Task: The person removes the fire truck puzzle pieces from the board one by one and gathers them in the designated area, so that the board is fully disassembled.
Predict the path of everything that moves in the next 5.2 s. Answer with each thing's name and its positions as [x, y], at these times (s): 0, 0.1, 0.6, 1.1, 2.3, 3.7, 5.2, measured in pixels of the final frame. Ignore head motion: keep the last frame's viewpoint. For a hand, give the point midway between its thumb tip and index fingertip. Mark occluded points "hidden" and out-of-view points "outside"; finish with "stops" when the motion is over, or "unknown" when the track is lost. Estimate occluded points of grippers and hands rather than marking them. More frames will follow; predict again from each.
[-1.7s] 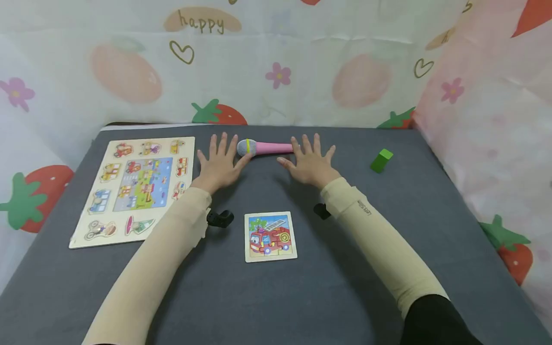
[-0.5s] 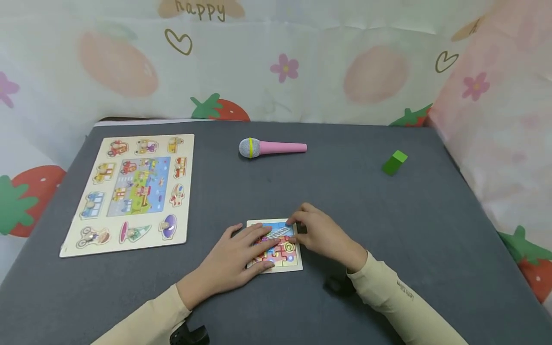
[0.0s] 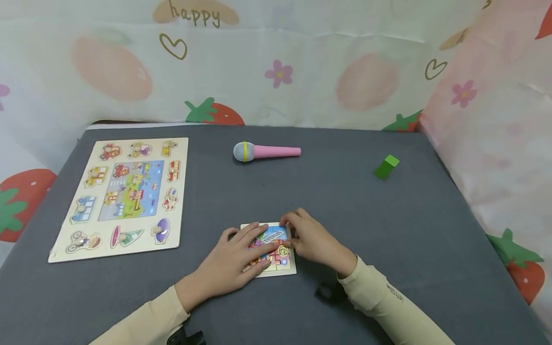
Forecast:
blue puzzle piece with white ladder: [280, 233] [280, 233] [280, 233] [279, 232] [338, 207] [348, 208] [349, 209]
left hand: [271, 248] [272, 248] [271, 247] [271, 247] [270, 247] [271, 247] [273, 268]
right hand: [279, 231] [279, 231] [279, 230] [277, 221] [331, 198] [336, 207] [282, 244]

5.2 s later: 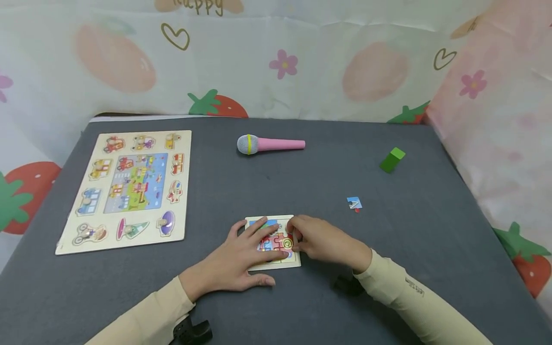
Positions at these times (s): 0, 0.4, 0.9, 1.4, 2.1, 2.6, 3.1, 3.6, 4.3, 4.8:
red puzzle piece with yellow hose: [285, 242] [285, 242] [286, 242] [286, 242] [286, 241] [313, 228] [354, 223] [361, 220] stops
right hand: [287, 237] [287, 237] [285, 230] [285, 229] [286, 228] [312, 218] [351, 214] [356, 211] [356, 220] [355, 221]

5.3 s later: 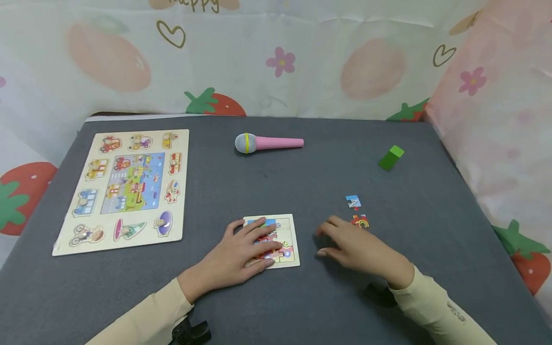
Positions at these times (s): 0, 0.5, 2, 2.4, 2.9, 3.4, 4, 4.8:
yellow corner puzzle piece with wheel: [288, 254] [288, 254] [287, 254] [287, 252] [287, 252] [339, 243] [374, 245] [372, 247]
left hand: [274, 248] [272, 239] stops
right hand: [313, 241] [287, 251] [288, 248] [288, 246] [289, 245] [337, 237] [368, 237] [352, 229]

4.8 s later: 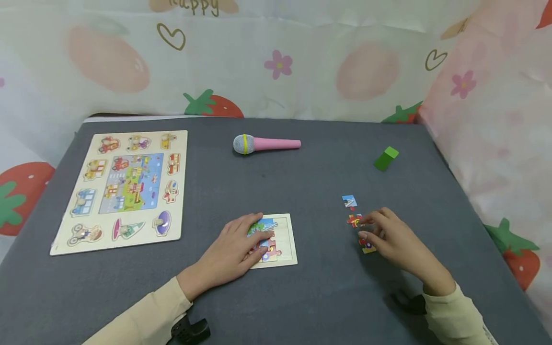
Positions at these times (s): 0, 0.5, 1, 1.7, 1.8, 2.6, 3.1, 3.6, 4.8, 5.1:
blue puzzle piece with green tab: [267, 224] [267, 224] [267, 224] [266, 225] [266, 225] [265, 225] [265, 225] [265, 225] [327, 201] [328, 201]
right hand: [348, 228] [284, 209] [270, 225] [270, 225] [270, 225] [270, 216] [270, 216] [273, 216] [326, 196] [326, 201]

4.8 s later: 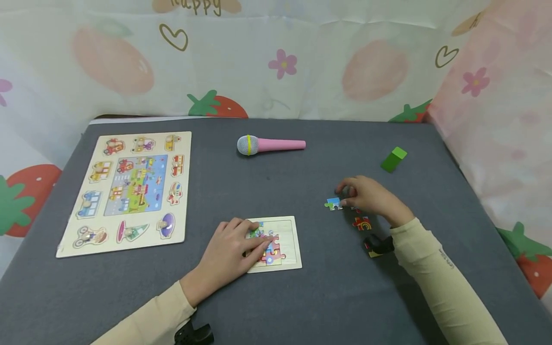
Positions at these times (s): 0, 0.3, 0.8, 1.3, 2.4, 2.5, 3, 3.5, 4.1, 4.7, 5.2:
red puzzle piece with blue window: [273, 244] [273, 244] [273, 244] [273, 244] [271, 244] [271, 244] [270, 243] [271, 243] [285, 233] [345, 228] [343, 226]
right hand: [332, 197] [332, 202] [336, 195] [305, 204] [272, 235] [272, 234] [272, 232] [272, 232] [288, 223] [340, 219] [338, 218]

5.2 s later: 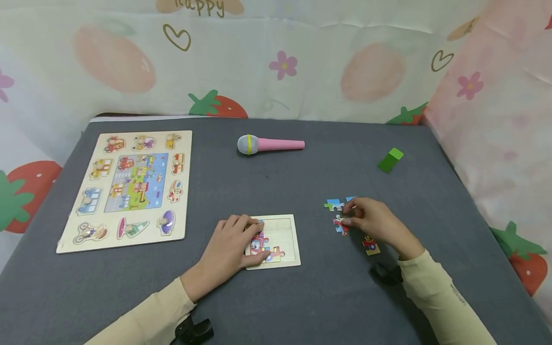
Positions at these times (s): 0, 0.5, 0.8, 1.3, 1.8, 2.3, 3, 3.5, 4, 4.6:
red edge puzzle piece with wheel: [273, 256] [273, 256] [273, 256] [273, 256] [273, 256] [271, 256] [270, 256] [271, 256] [338, 246] [349, 252]
right hand: [336, 217] [336, 222] [334, 222] [317, 228] [275, 248] [274, 249] [274, 249] [277, 245] [337, 236] [348, 241]

